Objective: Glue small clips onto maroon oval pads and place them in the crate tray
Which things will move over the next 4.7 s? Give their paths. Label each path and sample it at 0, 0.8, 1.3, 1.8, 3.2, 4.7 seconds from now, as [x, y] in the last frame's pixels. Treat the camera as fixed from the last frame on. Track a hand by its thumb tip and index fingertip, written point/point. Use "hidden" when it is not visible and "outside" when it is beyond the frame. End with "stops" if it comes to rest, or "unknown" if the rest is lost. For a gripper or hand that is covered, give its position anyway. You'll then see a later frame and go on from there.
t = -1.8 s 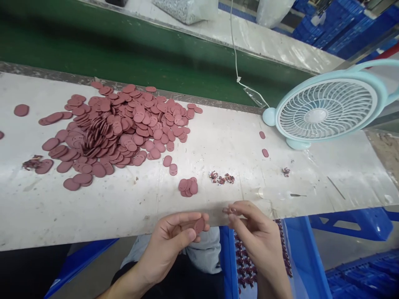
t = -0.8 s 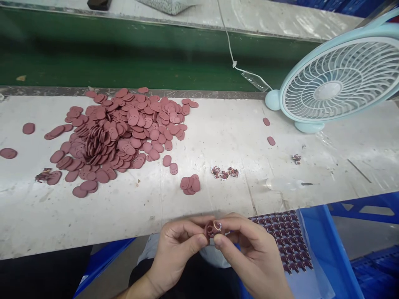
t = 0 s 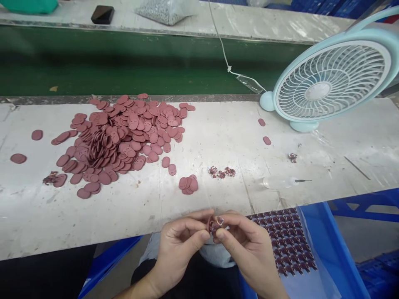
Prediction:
maroon oval pad: [210, 224] [281, 294] hidden hidden hidden hidden
small maroon metal clip: [218, 223] [283, 295] hidden hidden hidden hidden
clear glue bottle with needle tip: [276, 183] [276, 183] [276, 183] [276, 183] [265, 244] [264, 184]
right hand: [217, 231]/[214, 222] [281, 292]/[281, 293] [263, 286]/[264, 284] [279, 265]/[277, 260] [254, 237]/[252, 219] [278, 177]/[271, 170]

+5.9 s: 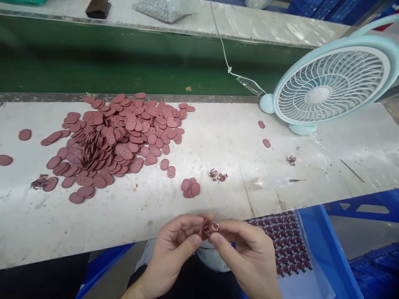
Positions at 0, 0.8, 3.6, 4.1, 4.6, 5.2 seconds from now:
maroon oval pad: [205, 229] [207, 231] [271, 290] hidden hidden hidden
small maroon metal clip: [213, 228] [214, 233] [275, 293] hidden hidden hidden
maroon oval pad: hidden hidden hidden hidden [192, 220] [213, 226]
clear glue bottle with needle tip: [271, 182] [271, 182] [271, 182] [271, 182] [271, 182] [276, 219]
left hand: [199, 234]/[202, 222] [202, 233]/[203, 239] unknown
right hand: [211, 236]/[209, 230] [211, 240]/[213, 234] [268, 288]/[271, 287] [259, 289]/[262, 290] [281, 260]/[274, 258] [285, 214]/[260, 206]

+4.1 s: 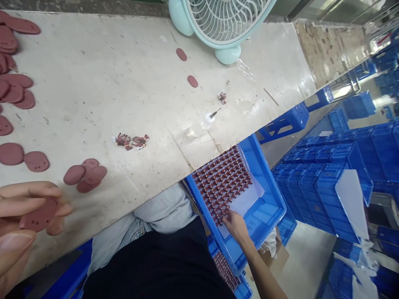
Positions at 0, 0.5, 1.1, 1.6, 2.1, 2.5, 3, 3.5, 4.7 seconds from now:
maroon oval pad: hidden [83, 217] [114, 211] [86, 227] [89, 225] [95, 225] [93, 221] [85, 216] [92, 228]
small maroon metal clip: [139, 141] [139, 141] [139, 141] [139, 141] [139, 141] [139, 141] [139, 141] [138, 141] [127, 215]
clear glue bottle with needle tip: [199, 126] [199, 126] [187, 166] [180, 182] [171, 201] [162, 221] [183, 139] [185, 129] [185, 129]
right hand: [222, 215]/[224, 214] [224, 193]/[221, 194] [184, 157]/[159, 160] unknown

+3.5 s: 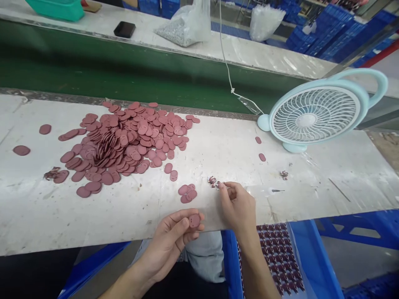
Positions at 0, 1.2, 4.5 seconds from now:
maroon oval pad: [194, 221] [208, 232] hidden
small maroon metal clip: [220, 184] [215, 235] hidden
left hand: [190, 217]/[197, 212] [208, 241]/[204, 234] unknown
right hand: [221, 188]/[224, 187] [212, 240]/[213, 233] [272, 276]/[268, 273]

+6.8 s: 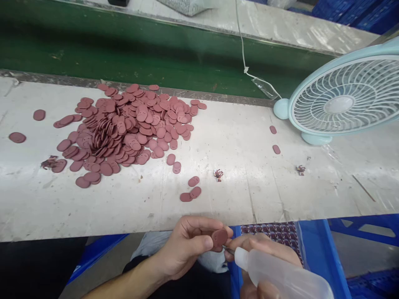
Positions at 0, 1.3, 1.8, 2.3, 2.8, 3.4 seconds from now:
maroon oval pad: [219, 238] [190, 217] [191, 218] [199, 226] [198, 230] [201, 232]
small maroon metal clip: [218, 174] [216, 172] [221, 214] [218, 230] [208, 231] [209, 231]
clear glue bottle with needle tip: [282, 277] [265, 189] stops
left hand: [215, 240]/[222, 226] [186, 219]/[191, 207] [186, 218]/[191, 207] [195, 232]/[198, 216] [196, 239]/[198, 220] [198, 242]/[196, 243]
right hand: [267, 281]/[258, 245] [226, 185]/[207, 177] [224, 211]/[218, 201] [219, 235]/[221, 223] [208, 238]/[208, 233] [207, 240]/[205, 233]

